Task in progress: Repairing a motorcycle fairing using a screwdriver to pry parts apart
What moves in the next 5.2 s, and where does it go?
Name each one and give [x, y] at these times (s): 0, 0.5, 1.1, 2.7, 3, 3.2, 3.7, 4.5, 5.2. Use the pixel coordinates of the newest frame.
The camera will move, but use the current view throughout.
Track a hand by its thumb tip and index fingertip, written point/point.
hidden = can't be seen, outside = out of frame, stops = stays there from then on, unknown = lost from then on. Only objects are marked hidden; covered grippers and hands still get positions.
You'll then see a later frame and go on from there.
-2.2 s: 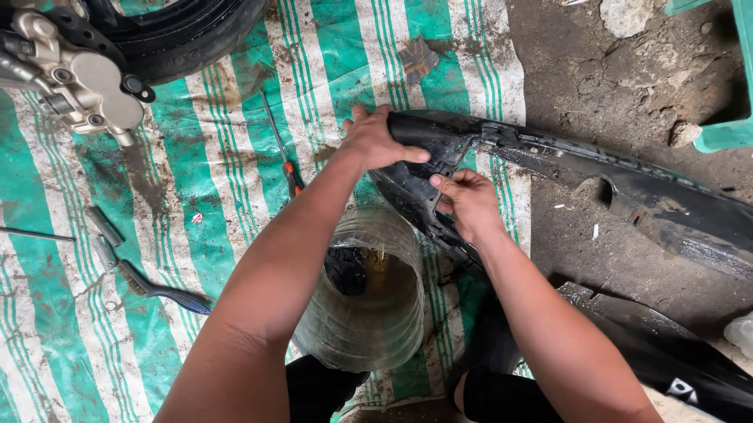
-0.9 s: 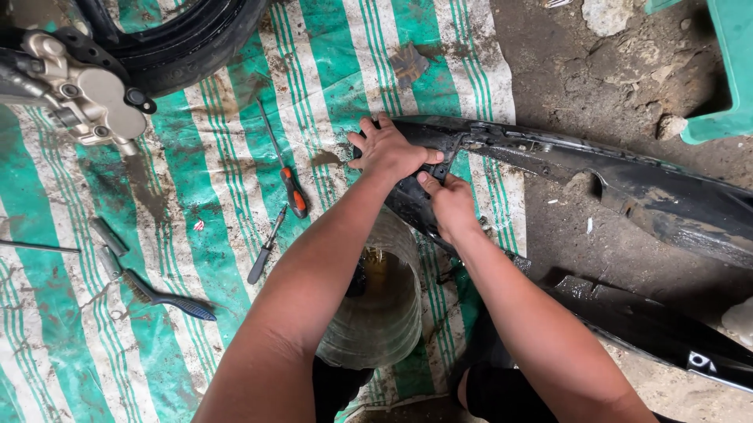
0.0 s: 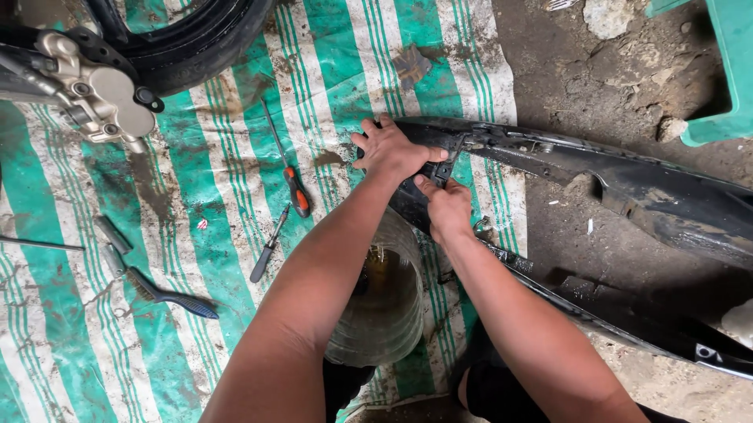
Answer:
black motorcycle fairing: [547, 157] [536, 153] [563, 145] [602, 58] [565, 106] [547, 129] [440, 265] [515, 194] [410, 131]
left hand: [446, 150]/[386, 118] [460, 182]/[399, 122] [424, 180]/[376, 117] [437, 195]/[413, 155] [472, 130]/[400, 76] outside outside [23, 203]/outside outside
right hand: [420, 175]/[423, 181] [581, 167]/[595, 154] outside outside unknown

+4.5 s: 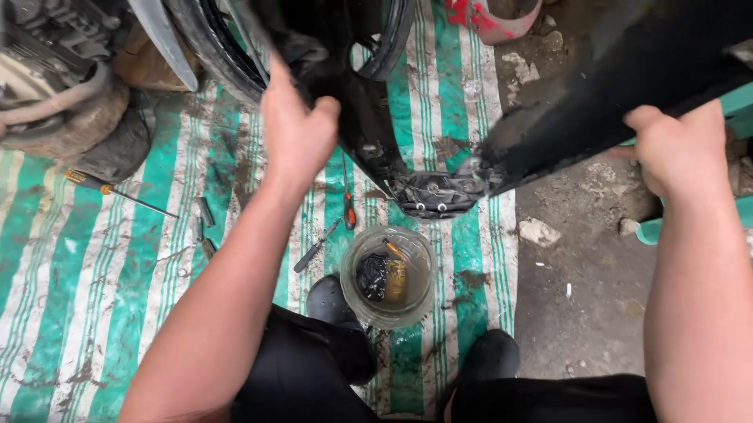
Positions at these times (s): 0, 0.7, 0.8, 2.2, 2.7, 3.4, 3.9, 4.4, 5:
black motorcycle fairing: [506, 153] [463, 119] [460, 121] [383, 61] [347, 86] [285, 19] [344, 59] [347, 50] [345, 49]
orange and black screwdriver: [347, 200] [347, 200] [347, 200] [347, 200] [347, 200] [387, 192] [425, 185] [423, 130] [433, 114]
left hand: [322, 101]/[305, 49] [284, 110]/[224, 15] [279, 100]/[228, 23] [306, 61]/[169, 18] [354, 60]/[237, 27] [298, 34]/[312, 1] [379, 71]/[283, 12] [383, 78]/[284, 9] [376, 77]/[290, 10]
right hand: [634, 113]/[657, 75] [552, 67]/[560, 55] [541, 59]/[573, 31] [428, 29]/outside [389, 215]/[397, 219] [359, 209]/[352, 195] [440, 183]/[437, 172] [434, 117]/[435, 116] [435, 125]/[430, 110]

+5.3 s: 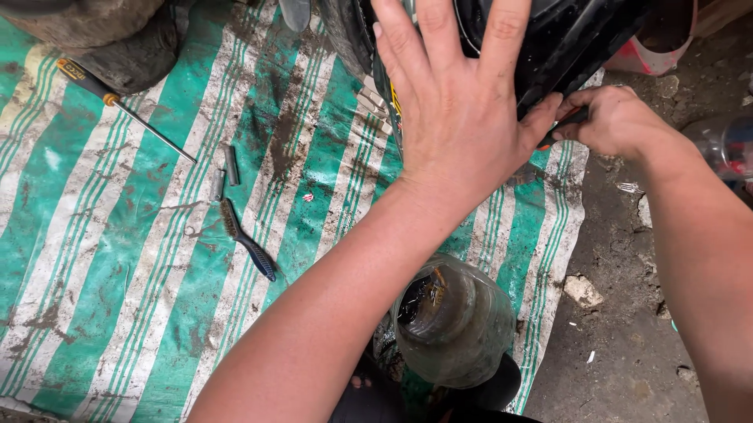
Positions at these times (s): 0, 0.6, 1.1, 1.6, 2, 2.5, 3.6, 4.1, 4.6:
black motorcycle fairing: [541, 49] [544, 45] [539, 50] [541, 46] [543, 42] [548, 45] [539, 38] [576, 13] [558, 38]
orange and black screwdriver: [551, 135] [544, 151] [534, 156] [534, 157] [542, 160] [538, 162] [536, 157] [554, 144] [550, 156]
left hand: [553, 102]/outside [553, 104]/outside [546, 98]/outside [544, 96]/outside [545, 97]/outside [548, 96]/outside [546, 92]/outside [528, 90]/outside [526, 92]/outside
right hand: [559, 136]/[559, 122] [558, 151]/[557, 133] [537, 156]/[568, 156] [560, 165]/[536, 154] [548, 146]/[592, 172] [548, 143]/[584, 173] [558, 165]/[551, 147] [532, 156]/[560, 128] [554, 128]/[566, 136]

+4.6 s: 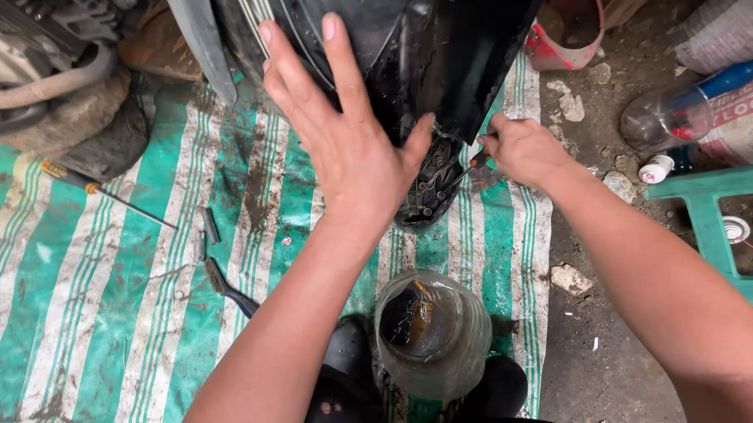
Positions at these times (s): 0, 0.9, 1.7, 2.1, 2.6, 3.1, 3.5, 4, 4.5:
orange and black screwdriver: [473, 165] [472, 168] [474, 167] [480, 163] [505, 147] [477, 183] [476, 187] [463, 185] [465, 184]
left hand: [433, 116]/[330, 26] [441, 118]/[342, 31] [444, 119]/[349, 29] [448, 118]/[354, 31] [450, 119]/[353, 29] [450, 118]/[357, 32] [453, 116]/[367, 32] stops
right hand: [480, 138]/[495, 142] [478, 146]/[497, 141] [491, 152]/[491, 145] [498, 153]/[498, 147] [531, 131]/[536, 110] [500, 164]/[510, 155] [496, 172]/[508, 164] [459, 178]/[477, 168] [475, 179]/[491, 174]

